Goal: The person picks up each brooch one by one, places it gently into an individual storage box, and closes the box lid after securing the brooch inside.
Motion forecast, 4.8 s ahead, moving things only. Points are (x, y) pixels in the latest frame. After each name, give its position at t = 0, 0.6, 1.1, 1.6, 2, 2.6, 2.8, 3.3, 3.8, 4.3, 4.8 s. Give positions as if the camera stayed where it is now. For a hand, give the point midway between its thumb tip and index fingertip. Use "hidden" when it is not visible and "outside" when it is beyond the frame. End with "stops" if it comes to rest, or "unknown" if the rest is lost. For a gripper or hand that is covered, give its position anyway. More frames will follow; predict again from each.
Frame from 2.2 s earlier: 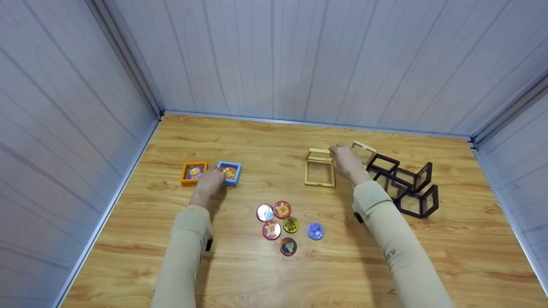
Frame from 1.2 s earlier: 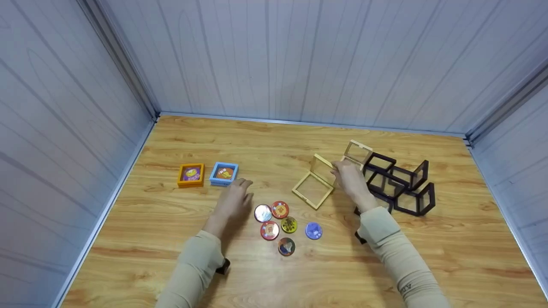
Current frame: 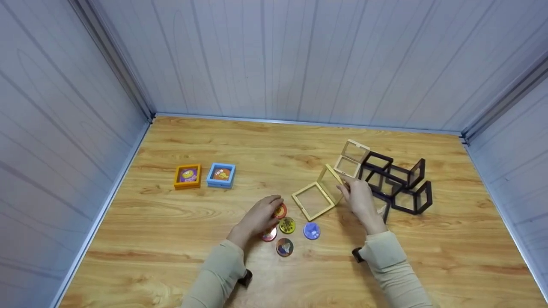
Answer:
red and orange round brooch: (278, 210) (278, 211) (283, 207) (302, 206) (311, 202) stops
left hand: (279, 207) (278, 207) (283, 204) (302, 202) (311, 200) (313, 200) (314, 201) (306, 196) (291, 195) stops
right hand: (335, 178) (337, 183) (337, 182) (337, 182) (337, 183) (336, 184) (336, 183) (335, 184) (333, 185) (322, 192) (308, 204)

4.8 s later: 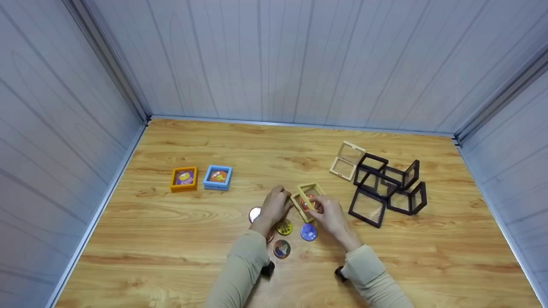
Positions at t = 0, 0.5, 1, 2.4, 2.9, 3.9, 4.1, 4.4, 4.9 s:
pale yellow hinged box: (311, 202) (312, 201) (312, 202) (297, 196) (284, 190) (261, 181) (258, 181) (253, 179) (253, 180)
red and orange round brooch: (310, 204) (310, 204) (310, 204) (295, 196) (284, 190) (262, 181) (258, 181) (254, 180) (253, 180)
left hand: (289, 199) (290, 199) (289, 197) (286, 194) (273, 191) (251, 188) (247, 186) stops
right hand: (305, 206) (301, 212) (302, 212) (352, 190) (382, 179) (395, 183) (393, 182) (391, 183) (387, 187)

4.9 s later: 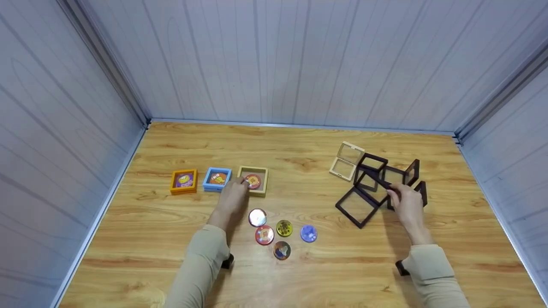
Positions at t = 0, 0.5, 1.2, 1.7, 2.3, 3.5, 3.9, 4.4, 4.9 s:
large black hinged box: (366, 200) (363, 200) (357, 204) (350, 209) (342, 215) stops
yellow and black round brooch: (284, 228) (284, 228) (284, 228) (284, 228) (284, 228) (321, 227) (329, 224) stops
left hand: (243, 186) (259, 196) (278, 219) (284, 224) (285, 226) (320, 222) (329, 220) stops
right hand: (386, 187) (384, 191) (380, 196) (371, 201) (363, 207) stops

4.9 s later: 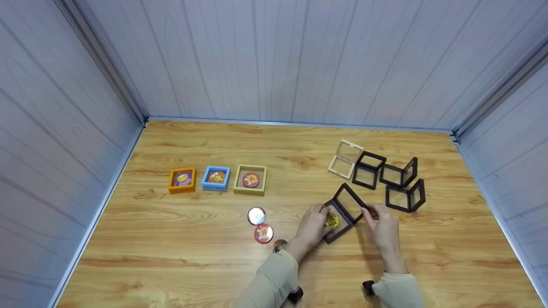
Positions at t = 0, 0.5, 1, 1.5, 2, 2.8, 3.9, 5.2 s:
large black hinged box: (339, 214) (338, 214) (334, 216) (331, 219) (332, 219) (332, 219) (332, 221) (319, 210)
yellow and black round brooch: (330, 221) (331, 220) (331, 220) (331, 220) (331, 220) (331, 220) (330, 221) (317, 211)
left hand: (330, 216) (315, 216) (310, 216) (310, 216) (309, 217) (309, 215) (314, 218) (304, 213)

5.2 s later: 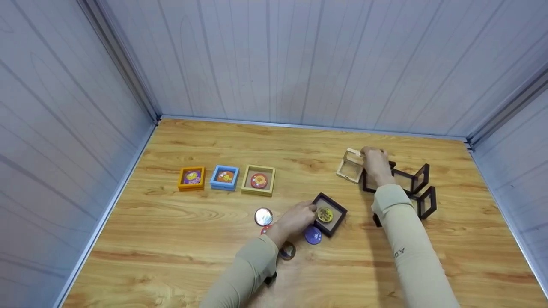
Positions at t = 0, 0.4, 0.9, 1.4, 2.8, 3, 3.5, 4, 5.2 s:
large black hinged box: (326, 214) (320, 209) (311, 200) (305, 192) (298, 183) stops
yellow and black round brooch: (325, 215) (319, 209) (310, 201) (304, 193) (298, 184) stops
small cream hinged box: (351, 166) (345, 168) (343, 174) (342, 182) (336, 215) stops
left hand: (311, 216) (306, 212) (297, 202) (292, 198) (287, 189) (287, 189) (287, 190) (298, 210) (312, 237)
right hand: (359, 154) (352, 156) (349, 162) (349, 170) (344, 201) stops

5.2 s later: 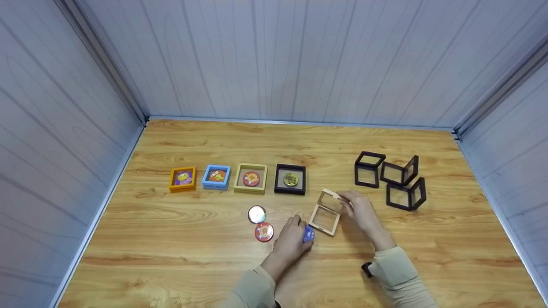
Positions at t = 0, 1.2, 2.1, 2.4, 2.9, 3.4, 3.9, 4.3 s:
blue-violet round brooch: (307, 234) (323, 221) (327, 219) stops
left hand: (306, 232) (322, 218) (324, 214) (323, 215) (314, 223) (309, 223) stops
right hand: (336, 197) (335, 198) (335, 198) (335, 199) (334, 202) (330, 210) (325, 224) (321, 228)

